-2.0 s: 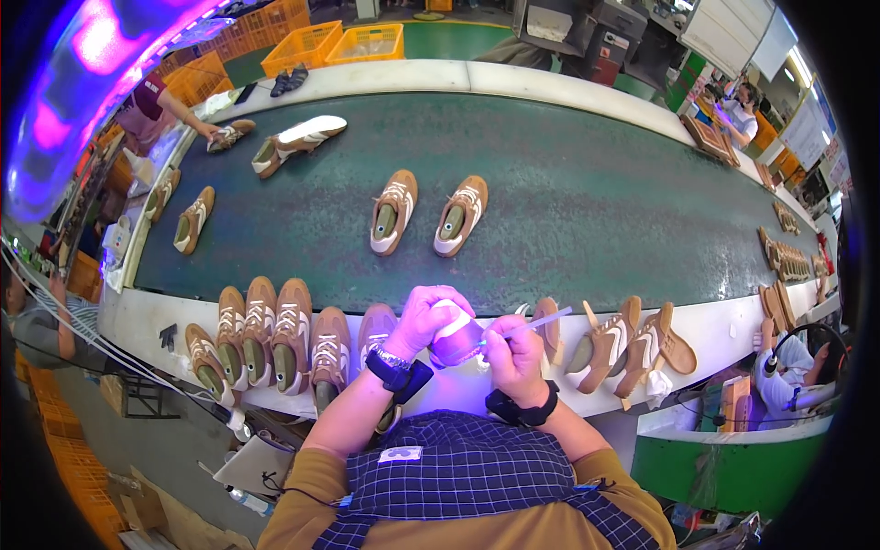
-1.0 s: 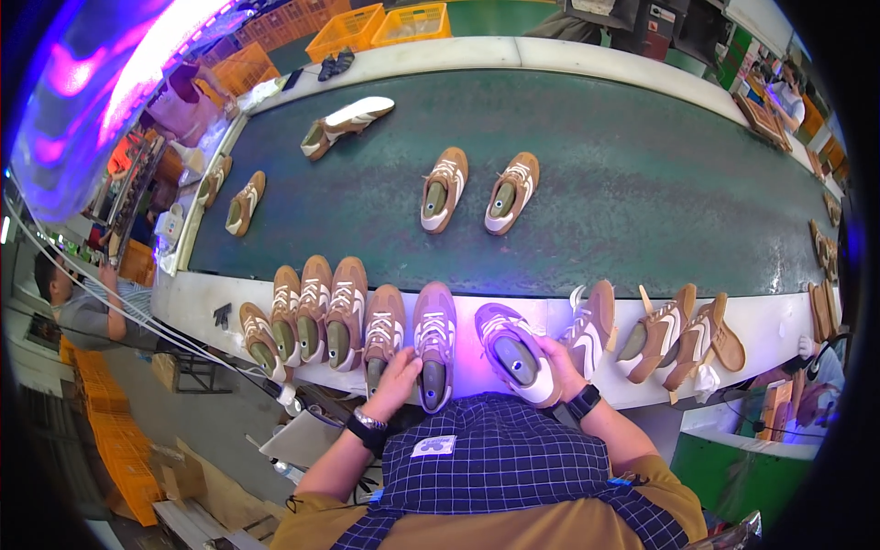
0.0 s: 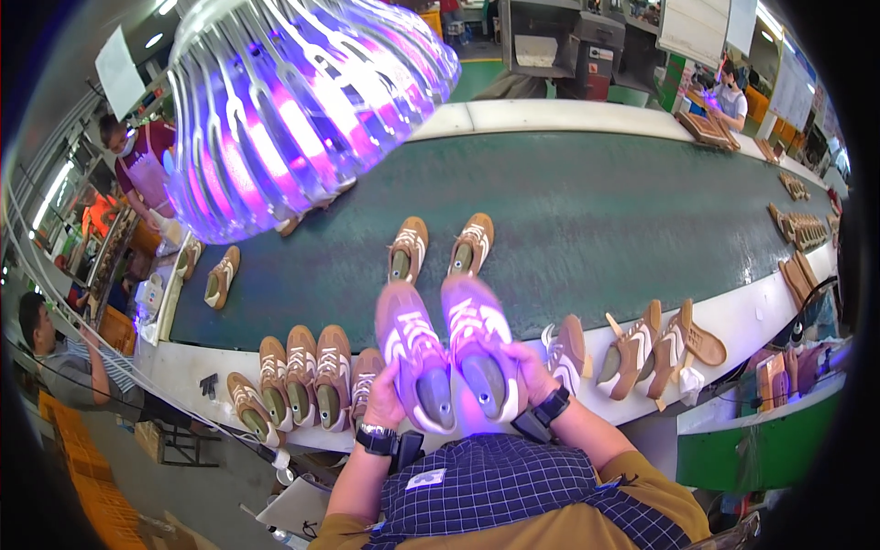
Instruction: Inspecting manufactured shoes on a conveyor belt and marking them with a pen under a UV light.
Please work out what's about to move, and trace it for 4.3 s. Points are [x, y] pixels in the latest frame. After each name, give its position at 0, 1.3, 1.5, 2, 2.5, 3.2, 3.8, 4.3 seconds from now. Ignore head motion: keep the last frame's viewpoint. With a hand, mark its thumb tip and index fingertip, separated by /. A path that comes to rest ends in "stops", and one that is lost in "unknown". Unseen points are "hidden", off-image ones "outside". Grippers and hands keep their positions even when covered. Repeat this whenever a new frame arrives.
brown sneaker with white stripes: [481, 346] [520, 319] [521, 320] [522, 321] [527, 321] [513, 343] [490, 373] [418, 210]
brown sneaker with white stripes: [414, 356] [404, 337] [405, 338] [404, 339] [394, 341] [399, 360] [312, 254] [308, 244]
brown sneaker with white stripes: [407, 252] [407, 252] [407, 252] [407, 252] [407, 252] [407, 252] [407, 252] [321, 241]
left hand: [396, 359]/[416, 347] [377, 342]/[391, 325] [377, 342]/[391, 326] [378, 343]/[393, 327] [373, 345]/[383, 328] [380, 351]/[399, 337] [333, 279]/[340, 283] [395, 273]/[378, 264]
right hand: [505, 345]/[478, 340] [533, 319]/[520, 308] [533, 320]/[519, 309] [531, 322]/[517, 312] [528, 327]/[523, 315] [528, 340]/[515, 327] [515, 364]/[484, 370] [441, 207]/[420, 215]

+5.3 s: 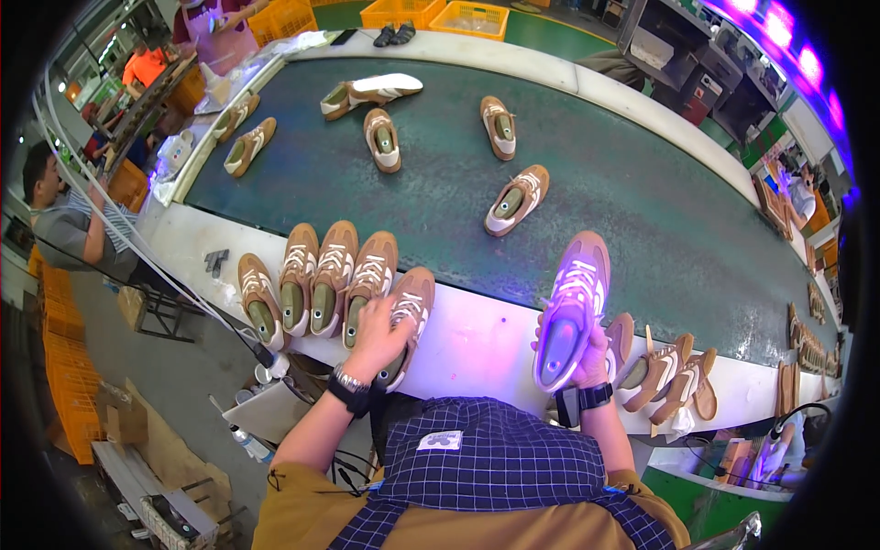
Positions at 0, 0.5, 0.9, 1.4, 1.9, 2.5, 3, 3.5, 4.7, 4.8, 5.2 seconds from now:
brown sneaker with white stripes: [406, 324] [454, 343] [467, 330] [487, 275] [491, 275] [491, 275] [492, 274] [492, 275] [510, 286] [512, 289] [514, 296]
brown sneaker with white stripes: [572, 309] [559, 320] [558, 320] [607, 298] [604, 309] [603, 311] [605, 312] [605, 311] [583, 309] [580, 310] [570, 320]
left hand: [411, 322]/[399, 298] [449, 361]/[432, 335] [462, 337]/[467, 320] [456, 268]/[472, 250] [463, 266]/[476, 252] [464, 266]/[479, 256] [464, 268]/[477, 257] [464, 268]/[473, 254] [471, 271]/[488, 262] [473, 274]/[494, 266] [472, 281]/[498, 278]
right hand: [596, 320]/[552, 306] [581, 336]/[545, 318] [586, 334]/[556, 312] [630, 308]/[613, 281] [622, 316]/[603, 295] [617, 315]/[599, 297] [615, 316]/[598, 301] [612, 316]/[596, 302] [605, 313]/[583, 294] [602, 315]/[579, 296] [596, 324]/[572, 306]

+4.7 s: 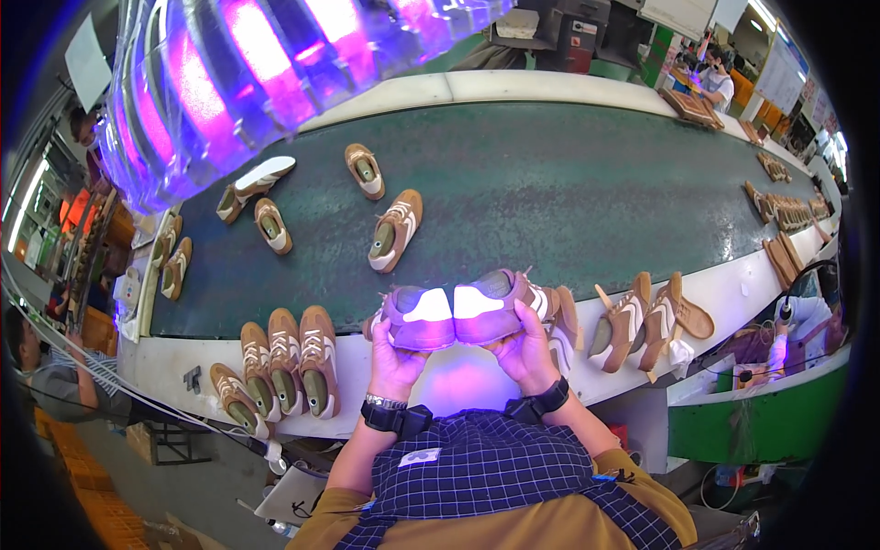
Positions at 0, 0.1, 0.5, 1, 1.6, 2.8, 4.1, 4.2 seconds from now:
brown sneaker with white stripes: [414, 316] [416, 318] [422, 322] [308, 225] [295, 204] stops
brown sneaker with white stripes: [503, 305] [501, 307] [497, 319] [512, 331] [487, 266] [400, 142] stops
left hand: [385, 314]/[402, 299] [388, 316]/[409, 301] [392, 322]/[418, 309] [291, 249]/[317, 246] [368, 338]/[381, 338] [316, 401]/[262, 381] [352, 400]/[314, 380] [348, 401]/[309, 378]
right hand: [521, 302]/[497, 292] [520, 304]/[495, 295] [520, 314]/[494, 307] [525, 320]/[497, 314] [492, 254]/[467, 251] [372, 242]/[343, 248] [363, 252]/[341, 261] [364, 250]/[343, 258]

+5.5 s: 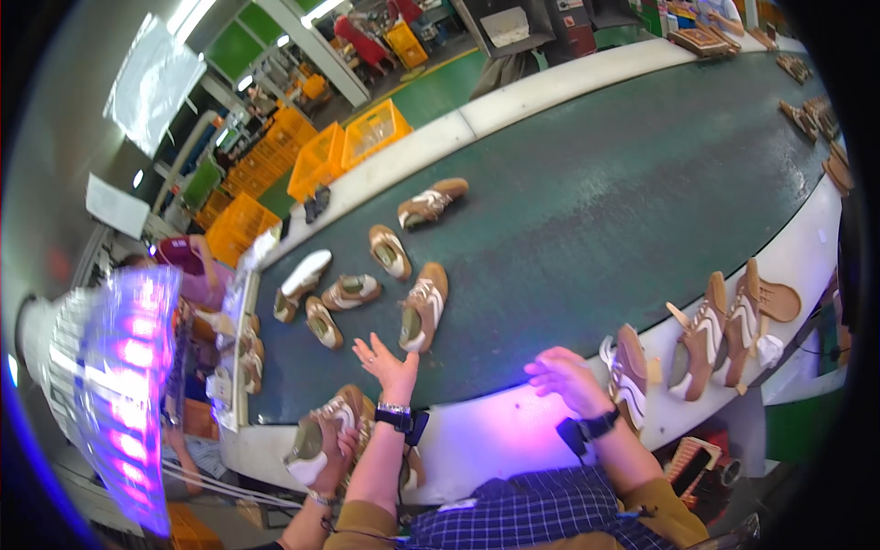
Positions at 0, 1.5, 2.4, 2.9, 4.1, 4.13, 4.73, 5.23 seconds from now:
brown sneaker with white stripes: [424, 307] [542, 377] [545, 394] [532, 366] [541, 384] [542, 385] [571, 394] [573, 390]
brown sneaker with white stripes: [401, 433] [401, 433] [401, 433] [401, 433] [401, 433] [401, 433] [404, 432] [434, 425]
left hand: [407, 354]/[374, 333] [516, 450]/[487, 405] [379, 501]/[327, 501] [497, 458]/[490, 443] [507, 475]/[499, 460] [506, 476]/[497, 461] [427, 461]/[396, 457] [456, 451]/[425, 445]
right hand: [548, 356]/[543, 358] [555, 373]/[526, 377] [559, 378]/[527, 409] [527, 369]/[493, 395] [524, 380]/[492, 407] [527, 379]/[495, 406] [587, 381]/[546, 396] [595, 380]/[555, 389]

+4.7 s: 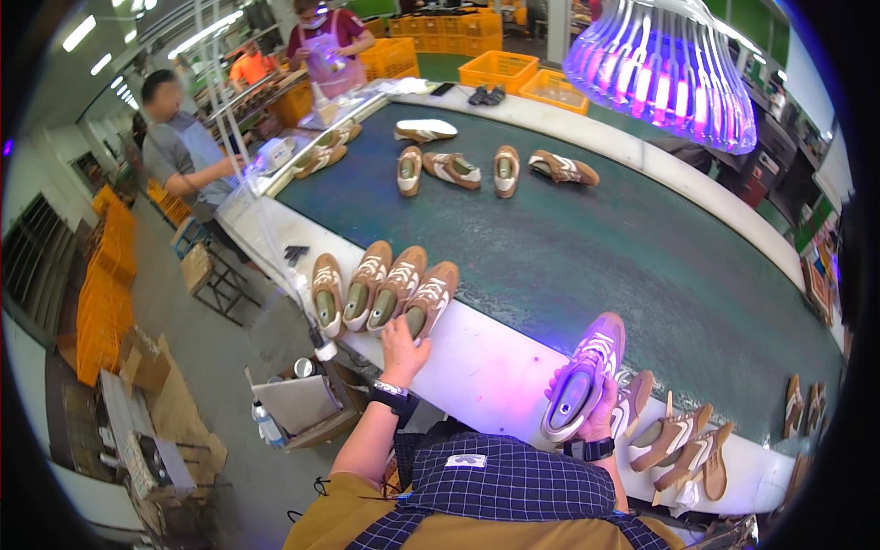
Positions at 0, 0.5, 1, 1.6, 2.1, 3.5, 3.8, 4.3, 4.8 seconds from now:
brown sneaker with white stripes: [584, 377] [581, 379] [579, 379] [583, 377] [622, 359] [608, 367] stops
brown sneaker with white stripes: [428, 302] [446, 319] [508, 346] [538, 354] [509, 312] [513, 316] stops
left hand: [428, 340]/[405, 316] [448, 353]/[427, 328] [495, 366]/[499, 340] [524, 349]/[542, 347] [501, 294]/[520, 284] [499, 302]/[514, 299] stops
right hand: [611, 373]/[569, 362] [613, 378]/[575, 365] [604, 381]/[580, 366] [620, 376]/[589, 355] [653, 359]/[645, 337] [634, 367]/[622, 349] stops

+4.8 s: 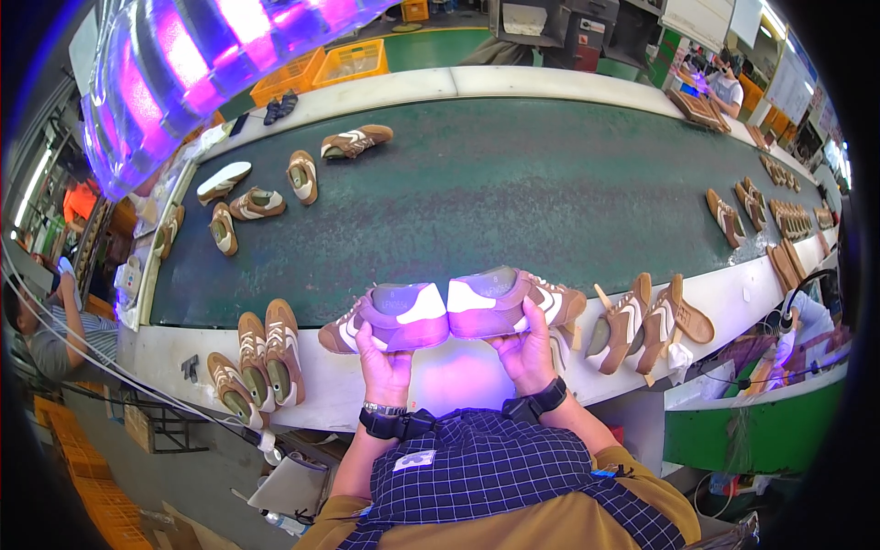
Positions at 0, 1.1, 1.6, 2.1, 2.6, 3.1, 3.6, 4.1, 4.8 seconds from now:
brown sneaker with white stripes: [513, 302] [522, 310] [507, 327] [503, 368] [478, 258] [454, 167] stops
brown sneaker with white stripes: [388, 319] [378, 323] [393, 348] [379, 331] [335, 289] [298, 251] stops
brown sneaker with white stripes: [283, 351] [283, 351] [283, 351] [283, 351] [283, 351] [283, 351] [282, 345] [315, 353] [410, 363]
brown sneaker with white stripes: [564, 342] [564, 342] [564, 342] [564, 342] [564, 342] [564, 342] [540, 348] [535, 351] [449, 347]
left hand: [363, 320]/[379, 304] [360, 322]/[371, 305] [347, 330]/[396, 314] [342, 284]/[379, 281] [357, 322]/[374, 325] [363, 328]/[380, 331] [279, 346]/[252, 343] [336, 375]/[304, 366] [391, 358]/[396, 362]
right hand: [532, 299]/[511, 288] [537, 306]/[522, 291] [531, 320]/[482, 320] [515, 325]/[488, 321] [497, 286]/[474, 285] [448, 296]/[453, 285] [548, 352]/[560, 341] [547, 350]/[552, 334] [456, 342]/[446, 339]

